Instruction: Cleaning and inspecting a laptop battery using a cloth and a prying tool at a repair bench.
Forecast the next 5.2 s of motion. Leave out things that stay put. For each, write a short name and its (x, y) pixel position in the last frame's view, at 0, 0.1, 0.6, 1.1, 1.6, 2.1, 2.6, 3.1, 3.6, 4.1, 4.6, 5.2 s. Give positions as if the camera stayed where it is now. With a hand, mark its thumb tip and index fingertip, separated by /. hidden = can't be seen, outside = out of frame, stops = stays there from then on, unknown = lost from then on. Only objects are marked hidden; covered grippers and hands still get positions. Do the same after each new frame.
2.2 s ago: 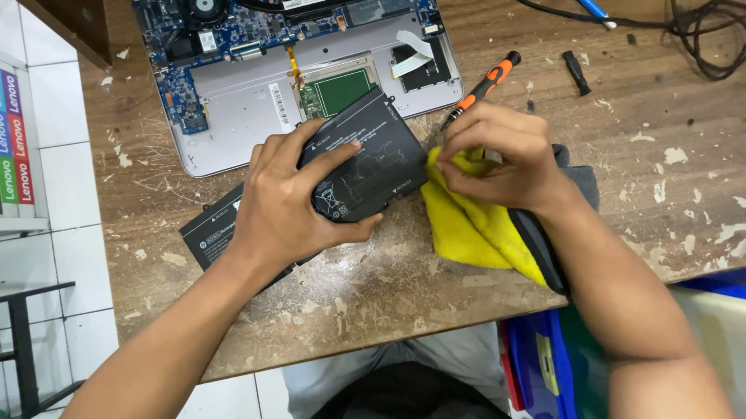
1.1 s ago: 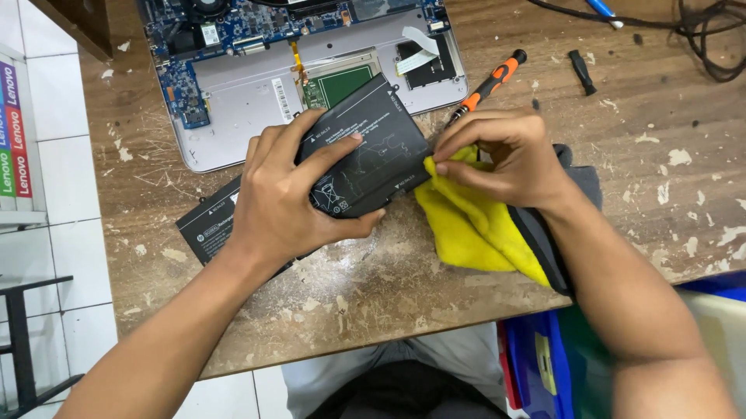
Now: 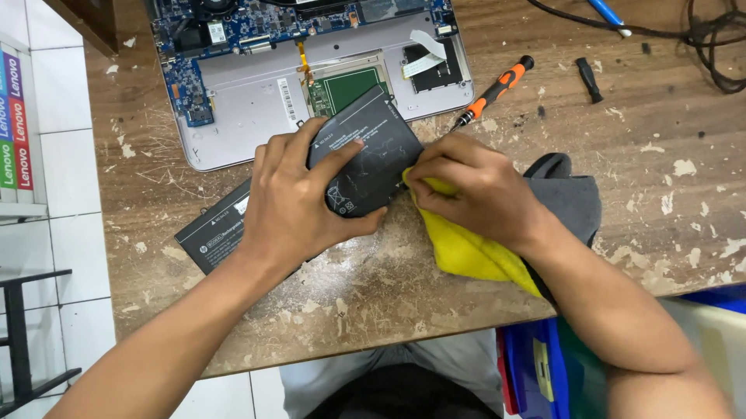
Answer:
black HP laptop battery: (301, 197) (302, 194) (300, 193) (301, 193) (303, 194) (303, 197) (305, 196) (299, 195) (300, 197) (318, 201) stops
left hand: (380, 215)/(357, 143) (380, 215)/(355, 141) (379, 211)/(352, 142) (377, 210)/(349, 137) (376, 210)/(350, 139) (377, 213)/(351, 138) (378, 214)/(354, 140) (382, 213)/(359, 144) (381, 222)/(365, 150) (390, 247)/(380, 167) (392, 254)/(382, 174) (392, 254)/(385, 175)
right hand: (411, 179)/(413, 177) (417, 172)/(420, 172) (417, 175)/(419, 173) (410, 186)/(415, 187) (411, 183)/(417, 187) (411, 185)/(419, 187) (410, 191)/(414, 193) (415, 175)/(419, 181) (422, 172)/(426, 176) (448, 162)/(454, 142) (456, 175)/(452, 151) (460, 170)/(456, 152)

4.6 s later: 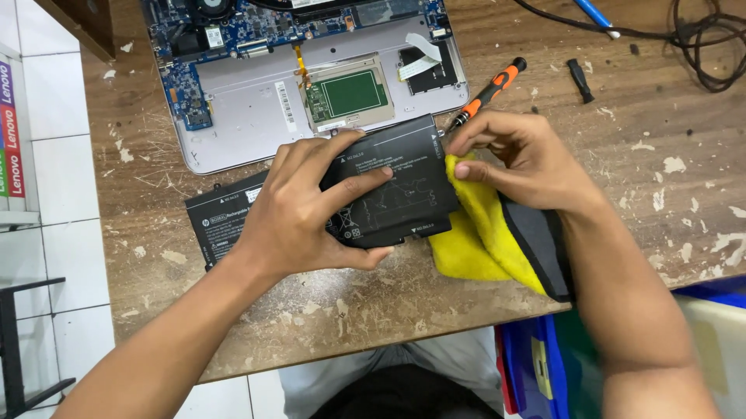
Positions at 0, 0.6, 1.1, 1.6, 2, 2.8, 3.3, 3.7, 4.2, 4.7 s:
black HP laptop battery: (322, 203) (324, 202) (322, 201) (319, 204) (314, 203) (311, 190) (316, 197) (322, 208) stops
left hand: (392, 253)/(382, 173) (392, 253)/(384, 175) (391, 252)/(383, 173) (387, 255)/(383, 178) (384, 251)/(379, 171) (378, 228)/(364, 150) (385, 241)/(375, 165) (390, 267)/(388, 183) stops
right hand: (454, 174)/(450, 151) (457, 169)/(453, 152) (453, 166)/(459, 160) (451, 168)/(451, 158) (452, 180)/(449, 172) (465, 187)/(464, 181) (450, 179)/(450, 165) (449, 164)/(457, 155) (448, 168)/(453, 160) (453, 178)/(457, 167)

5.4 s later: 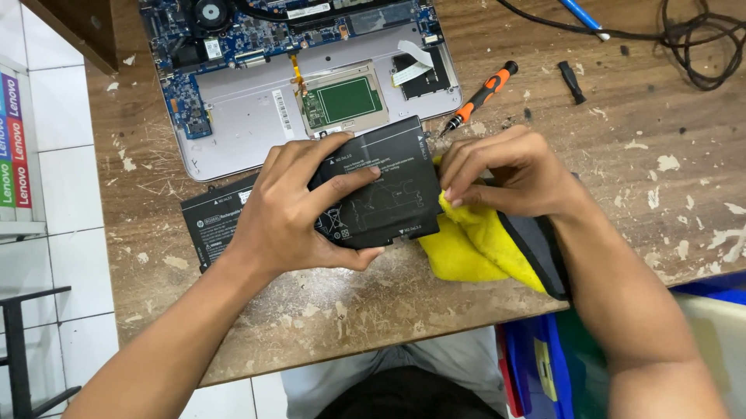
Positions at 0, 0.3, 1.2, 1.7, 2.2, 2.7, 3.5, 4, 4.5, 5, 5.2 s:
black HP laptop battery: (311, 205) (309, 199) (329, 226) (329, 228) (343, 231) (350, 225) (353, 227) (356, 222) stops
yellow and grey microfiber cloth: (500, 236) (499, 232) (507, 224) (510, 224) (512, 230) stops
left hand: (381, 255)/(368, 173) (379, 244)/(362, 164) (386, 287)/(393, 210) (393, 287)/(401, 216) (387, 297)/(425, 227) (397, 296)/(394, 171) (402, 292)/(394, 181) (405, 285)/(394, 173) (398, 289)/(397, 180) (399, 290)/(388, 187) (407, 290)/(391, 186)
right hand: (448, 211)/(451, 201) (466, 194)/(468, 185) (453, 175)/(459, 168) (463, 177)/(467, 174) (448, 211)/(437, 206) (444, 207)/(436, 200) (425, 199)/(415, 200) (421, 189)/(411, 186) (430, 201)/(421, 201) (422, 191)/(429, 170) (416, 191)/(413, 159)

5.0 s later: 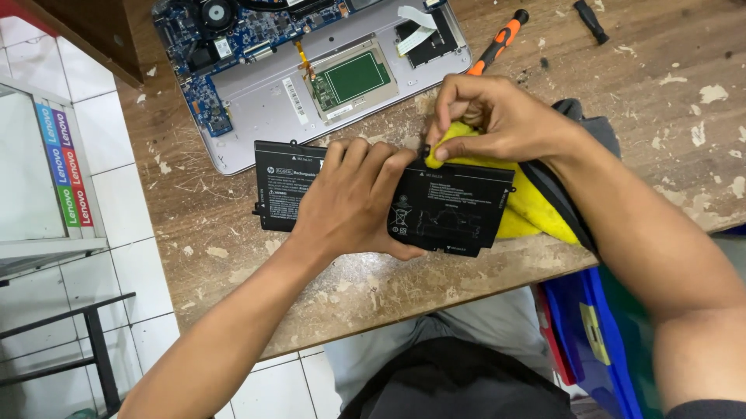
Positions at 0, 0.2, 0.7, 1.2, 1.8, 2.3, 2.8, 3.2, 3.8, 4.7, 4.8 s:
yellow and grey microfiber cloth: (540, 182) (539, 181) (544, 188) (549, 188) (563, 194) (566, 194) (564, 193) (562, 190) (560, 191) stops
right hand: (439, 157)/(442, 134) (432, 157)/(425, 124) (459, 170)/(446, 161) (451, 172)/(456, 168) (507, 181)/(503, 175) (516, 182)/(508, 177) (506, 179)/(501, 174) (491, 186)/(493, 178) (479, 188)/(487, 176) (464, 179)/(461, 168) (466, 181)/(462, 167)

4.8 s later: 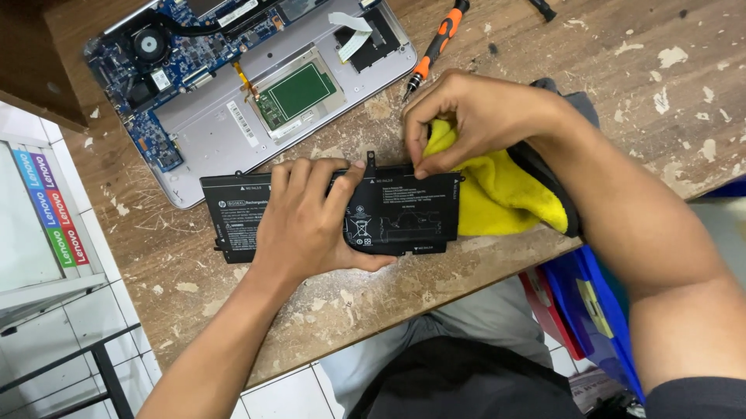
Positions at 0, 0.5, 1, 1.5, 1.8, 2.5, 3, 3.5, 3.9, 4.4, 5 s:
black HP laptop battery: (333, 214) (330, 214) (332, 214) (333, 221) (340, 224) (342, 219) (346, 220) (346, 220) (351, 221) (343, 213) (344, 212)
left hand: (398, 266)/(354, 168) (398, 264)/(350, 173) (401, 263)/(351, 173) (398, 272)/(356, 177) (403, 281)/(365, 185) (408, 273)/(368, 180) (411, 269)/(371, 181) (412, 269)/(372, 180) (416, 271)/(377, 183) (413, 254)/(367, 170) (413, 251)/(369, 172)
right hand: (422, 181)/(416, 168) (455, 175)/(446, 166) (462, 163)/(441, 153) (468, 179)/(456, 179) (429, 189)/(419, 187) (394, 182)/(403, 170) (399, 186)/(394, 175) (396, 186)/(401, 182) (414, 188)/(423, 184) (390, 168)/(396, 162) (390, 175)/(409, 161)

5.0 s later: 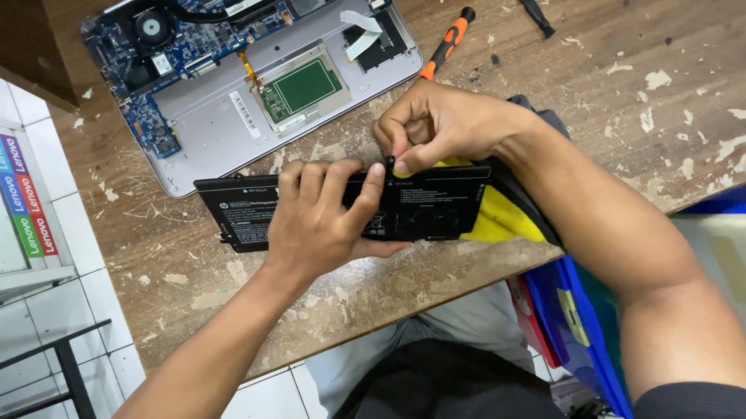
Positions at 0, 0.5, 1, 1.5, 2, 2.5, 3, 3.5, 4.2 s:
yellow and grey microfiber cloth: (501, 183) (487, 190) (498, 190) (509, 189) (525, 188) (525, 184) (517, 188) (501, 190) (493, 191)
left hand: (412, 251)/(374, 171) (412, 247)/(377, 173) (416, 256)/(381, 172) (416, 255)/(377, 170) (416, 255)/(374, 173) (416, 253)/(374, 175) (414, 255)/(377, 177) (418, 260)/(384, 186) (419, 253)/(382, 174)
right hand: (395, 175)/(414, 162) (400, 174)/(412, 171) (413, 172)/(418, 175) (447, 176)/(464, 166) (481, 173)/(481, 168) (496, 169)/(489, 168) (467, 178)/(457, 175) (414, 185)/(411, 182) (403, 172)/(401, 164)

